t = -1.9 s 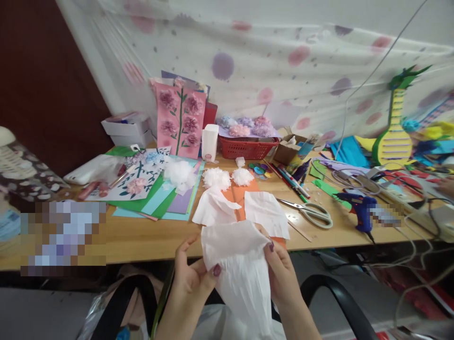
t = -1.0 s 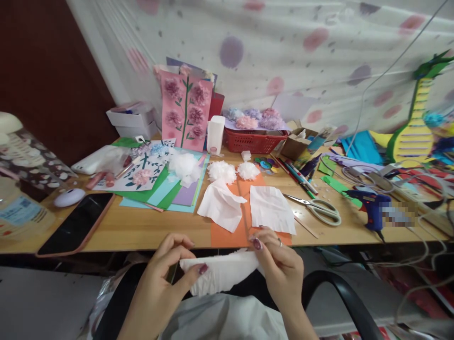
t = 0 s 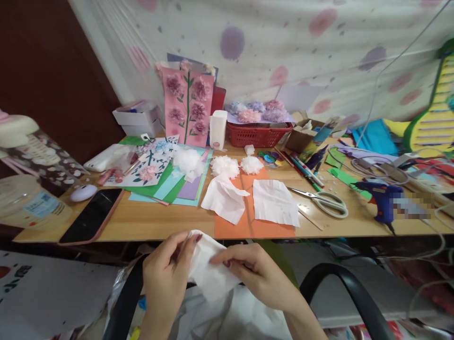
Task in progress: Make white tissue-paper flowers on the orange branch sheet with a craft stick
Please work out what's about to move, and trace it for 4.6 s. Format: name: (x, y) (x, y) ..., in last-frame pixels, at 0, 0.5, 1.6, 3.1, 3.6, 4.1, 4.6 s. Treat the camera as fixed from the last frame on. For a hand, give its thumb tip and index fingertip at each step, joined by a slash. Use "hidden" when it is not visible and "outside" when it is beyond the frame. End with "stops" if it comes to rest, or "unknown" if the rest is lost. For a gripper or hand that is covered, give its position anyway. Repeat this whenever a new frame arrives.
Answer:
white tissue sheet for folding: (211, 267) (222, 239) (235, 239) (230, 259) (220, 253) (227, 253) (229, 259)
left hand: (188, 239)/(190, 243) (207, 239)/(198, 233) (215, 239)/(213, 233) (208, 258)/(223, 246) (202, 239)/(196, 233) (208, 255)/(211, 241) (210, 256)/(213, 236)
right hand: (218, 265)/(201, 269) (225, 242)/(223, 237) (231, 238)/(246, 225) (227, 240)/(221, 249) (214, 246)/(222, 249) (220, 244)/(217, 245) (223, 244)/(219, 251)

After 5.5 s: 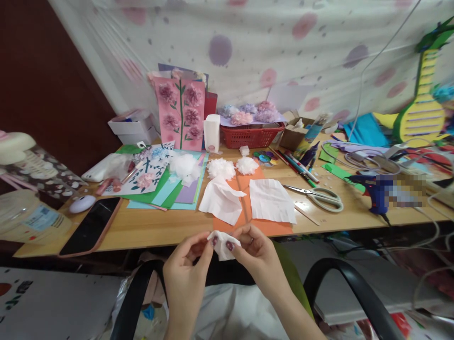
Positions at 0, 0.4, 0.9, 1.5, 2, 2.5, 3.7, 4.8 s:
white tissue sheet for folding: (223, 246) (226, 256) (229, 256) (230, 241) (235, 246) (252, 215) (254, 216) (242, 217)
notched white tissue sheet: (221, 200) (221, 200) (221, 200) (221, 200) (221, 200) (221, 200) hidden (160, 210)
left hand: (206, 240)/(202, 235) (203, 245)/(204, 236) (207, 250)/(200, 235) (209, 240)/(203, 236) (226, 253)/(218, 223) (221, 231)/(228, 209) unknown
right hand: (219, 242)/(226, 243) (217, 249)/(212, 241) (220, 240)/(214, 234) (231, 235)/(221, 227) (242, 234)/(229, 243) (266, 207)/(260, 212) (257, 192)/(262, 204) (245, 202)/(239, 200)

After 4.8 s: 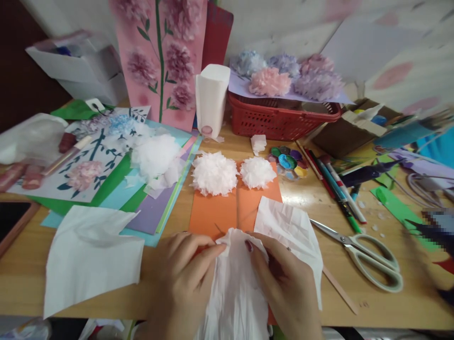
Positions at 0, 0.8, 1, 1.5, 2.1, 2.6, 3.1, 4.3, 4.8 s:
white tissue sheet for folding: (234, 288) (225, 299) (231, 292) (238, 292) (229, 295) (229, 295) (226, 296) (211, 298) (214, 300)
left hand: (202, 249)/(218, 248) (200, 272)/(218, 263) (201, 275)/(221, 258) (201, 269)/(226, 254) (200, 266)/(224, 240) (202, 264)/(223, 243) (212, 268)/(225, 247) (194, 249)/(203, 246) (195, 266)/(215, 264)
right hand: (245, 248)/(236, 238) (222, 274)/(213, 242) (243, 254)/(240, 229) (247, 238)/(252, 240) (241, 260)/(234, 249) (245, 261)/(226, 247) (236, 279)/(220, 267) (221, 288)/(209, 273) (220, 288)/(206, 267)

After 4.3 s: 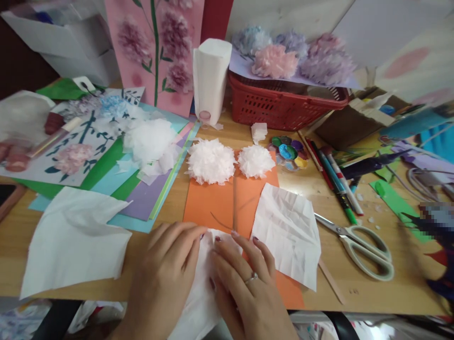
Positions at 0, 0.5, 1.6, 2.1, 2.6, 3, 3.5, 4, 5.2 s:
white tissue sheet for folding: (204, 283) (207, 285) (208, 283) (196, 288) (192, 288) (204, 264) (191, 279) (196, 275) (195, 267)
left hand: (188, 236)/(198, 233) (188, 252)/(209, 251) (189, 263)/(203, 246) (153, 282)/(165, 277) (158, 284)/(155, 285) (187, 268)/(196, 258) (153, 280)/(166, 281) (156, 278)/(170, 278) (157, 289)/(166, 271)
right hand: (214, 275)/(203, 260) (214, 275)/(200, 254) (215, 278)/(204, 246) (208, 280)/(192, 255) (202, 279)/(191, 255) (195, 283)/(192, 259) (177, 317)/(181, 256) (179, 308)/(182, 262) (184, 303)/(195, 249)

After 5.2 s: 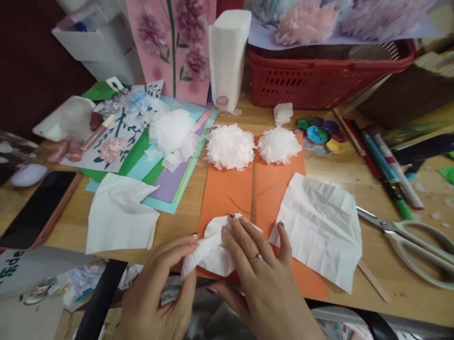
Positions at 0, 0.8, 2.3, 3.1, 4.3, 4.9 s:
white tissue sheet for folding: (215, 248) (206, 238) (215, 239) (208, 240) (213, 242) (217, 243)
left hand: (182, 262)/(189, 248) (171, 230)/(186, 239) (186, 237)/(201, 244) (174, 242)/(178, 239) (189, 244)/(204, 231) (197, 278)/(205, 263)
right hand: (206, 278)/(215, 233) (210, 251)/(211, 240) (209, 254)/(205, 227) (206, 265)/(190, 240) (218, 260)/(200, 240) (211, 280)/(211, 279)

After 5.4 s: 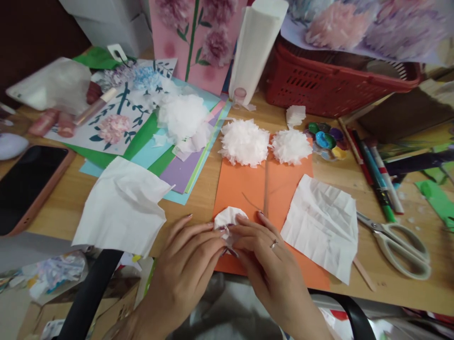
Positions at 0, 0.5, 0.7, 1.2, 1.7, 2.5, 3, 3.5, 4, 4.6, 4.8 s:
white tissue sheet for folding: (229, 230) (231, 227) (232, 226) (233, 226) (233, 224) (232, 222) (233, 220) (231, 223) (339, 238) (309, 233) (280, 228)
square creased white tissue sheet: (321, 225) (321, 225) (321, 225) (321, 225) (321, 225) (321, 225) (321, 225) (321, 225) (321, 225) (308, 239) (281, 233)
left hand: (207, 247)/(219, 245) (214, 251)/(223, 243) (214, 262)/(226, 244) (209, 251)/(225, 245) (217, 246)/(226, 250) (217, 252)/(227, 237) (207, 241)/(227, 231) (211, 242)/(228, 230) (326, 222)/(335, 220) (293, 217)/(299, 212) (270, 213)/(272, 206)
right hand: (234, 249)/(226, 250) (236, 265)/(224, 249) (242, 261)/(228, 248) (245, 259)/(230, 254) (244, 246)/(228, 241) (242, 259)/(226, 247) (242, 247)/(229, 233) (243, 236)/(226, 231) (349, 225)/(334, 221) (339, 234)/(335, 221) (316, 231)/(308, 220)

